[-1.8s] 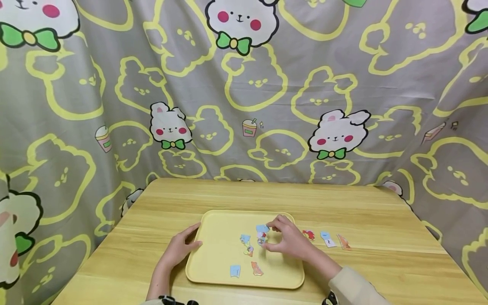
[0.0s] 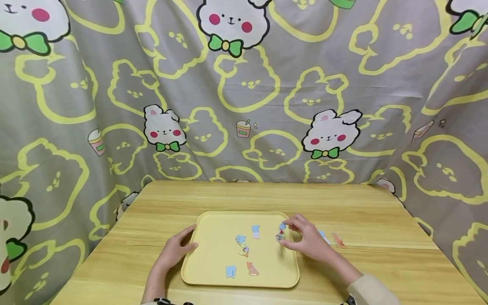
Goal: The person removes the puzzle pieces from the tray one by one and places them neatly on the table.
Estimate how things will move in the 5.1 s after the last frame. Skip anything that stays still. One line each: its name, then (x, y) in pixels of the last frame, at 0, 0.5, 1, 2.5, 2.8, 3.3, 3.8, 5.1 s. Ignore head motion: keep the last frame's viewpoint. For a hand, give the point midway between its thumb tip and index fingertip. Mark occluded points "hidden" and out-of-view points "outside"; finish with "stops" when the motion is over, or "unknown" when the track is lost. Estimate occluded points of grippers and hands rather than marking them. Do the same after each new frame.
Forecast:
blue and red puzzle piece: (281, 232) (296, 232) (316, 232) (350, 240) stops
right hand: (282, 235) (297, 234) (316, 235) (353, 243) (354, 244) (355, 242) (356, 242) (298, 243)

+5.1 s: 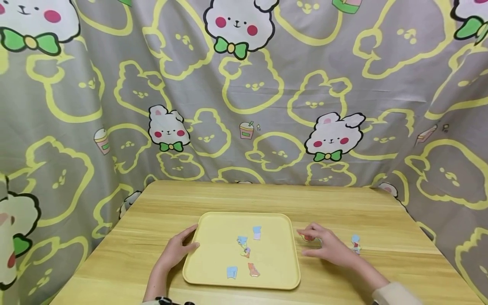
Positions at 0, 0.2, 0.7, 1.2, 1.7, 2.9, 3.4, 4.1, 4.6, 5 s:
orange puzzle piece: (253, 270) (253, 270) (253, 270) (253, 270) (253, 270) (253, 269) (252, 262) (253, 254) (256, 253) (263, 252)
right hand: (300, 244) (290, 246) (272, 252) (259, 263) (253, 273) (253, 274) (251, 266) (253, 257) (257, 256) (263, 255)

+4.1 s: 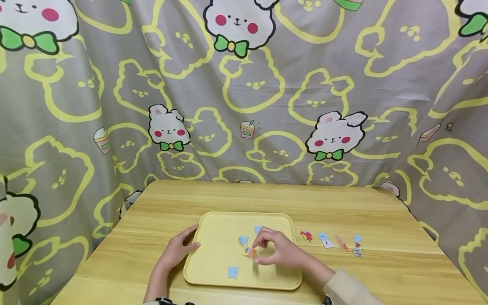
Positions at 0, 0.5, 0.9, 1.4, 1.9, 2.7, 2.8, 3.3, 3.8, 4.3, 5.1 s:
orange puzzle piece: (254, 254) (256, 253) (264, 252) (277, 251) (295, 253) (310, 254) (310, 254) (311, 257) (311, 257) (311, 256) hidden
right hand: (254, 258) (257, 256) (264, 255) (278, 256) (295, 257) (310, 259) (311, 259) (311, 260) (311, 261) (309, 260) (284, 243)

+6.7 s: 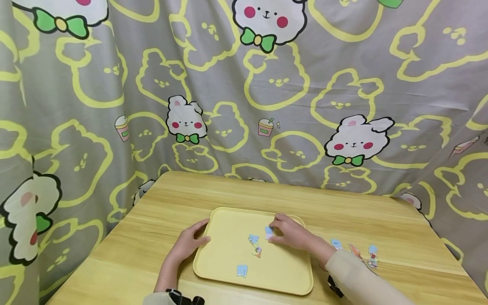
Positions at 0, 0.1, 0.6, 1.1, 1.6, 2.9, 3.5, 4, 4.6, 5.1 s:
blue and lavender puzzle piece: (269, 233) (269, 233) (272, 233) (270, 234) (270, 233) (287, 241) (301, 249) (312, 256) (327, 261) (339, 265)
right hand: (269, 237) (269, 237) (272, 237) (272, 237) (270, 236) (287, 245) (302, 254) (313, 260) (327, 266) (339, 270)

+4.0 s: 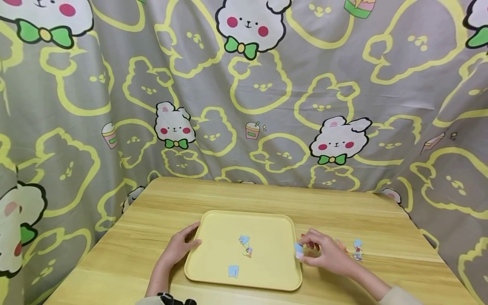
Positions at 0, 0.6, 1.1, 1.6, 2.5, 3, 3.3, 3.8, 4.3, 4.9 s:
blue and lavender puzzle piece: (299, 252) (313, 255) (324, 258) (327, 259) (327, 261) stops
right hand: (300, 255) (313, 260) (325, 264) (328, 265) (328, 267) (328, 266) (328, 264) (319, 260) (304, 256) (284, 248)

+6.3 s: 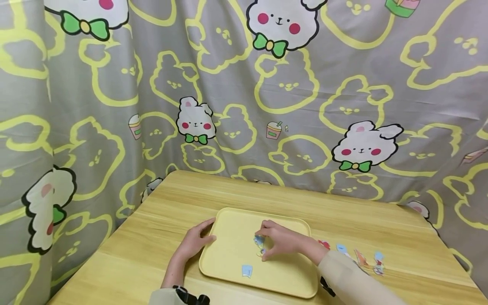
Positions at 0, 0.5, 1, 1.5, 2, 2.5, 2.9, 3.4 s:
blue and yellow puzzle piece: (260, 246) (261, 246) (260, 246) (261, 240) (263, 241) (271, 242) (278, 243) (288, 245)
right hand: (258, 250) (259, 251) (258, 248) (259, 242) (262, 243) (269, 244) (277, 245) (288, 246)

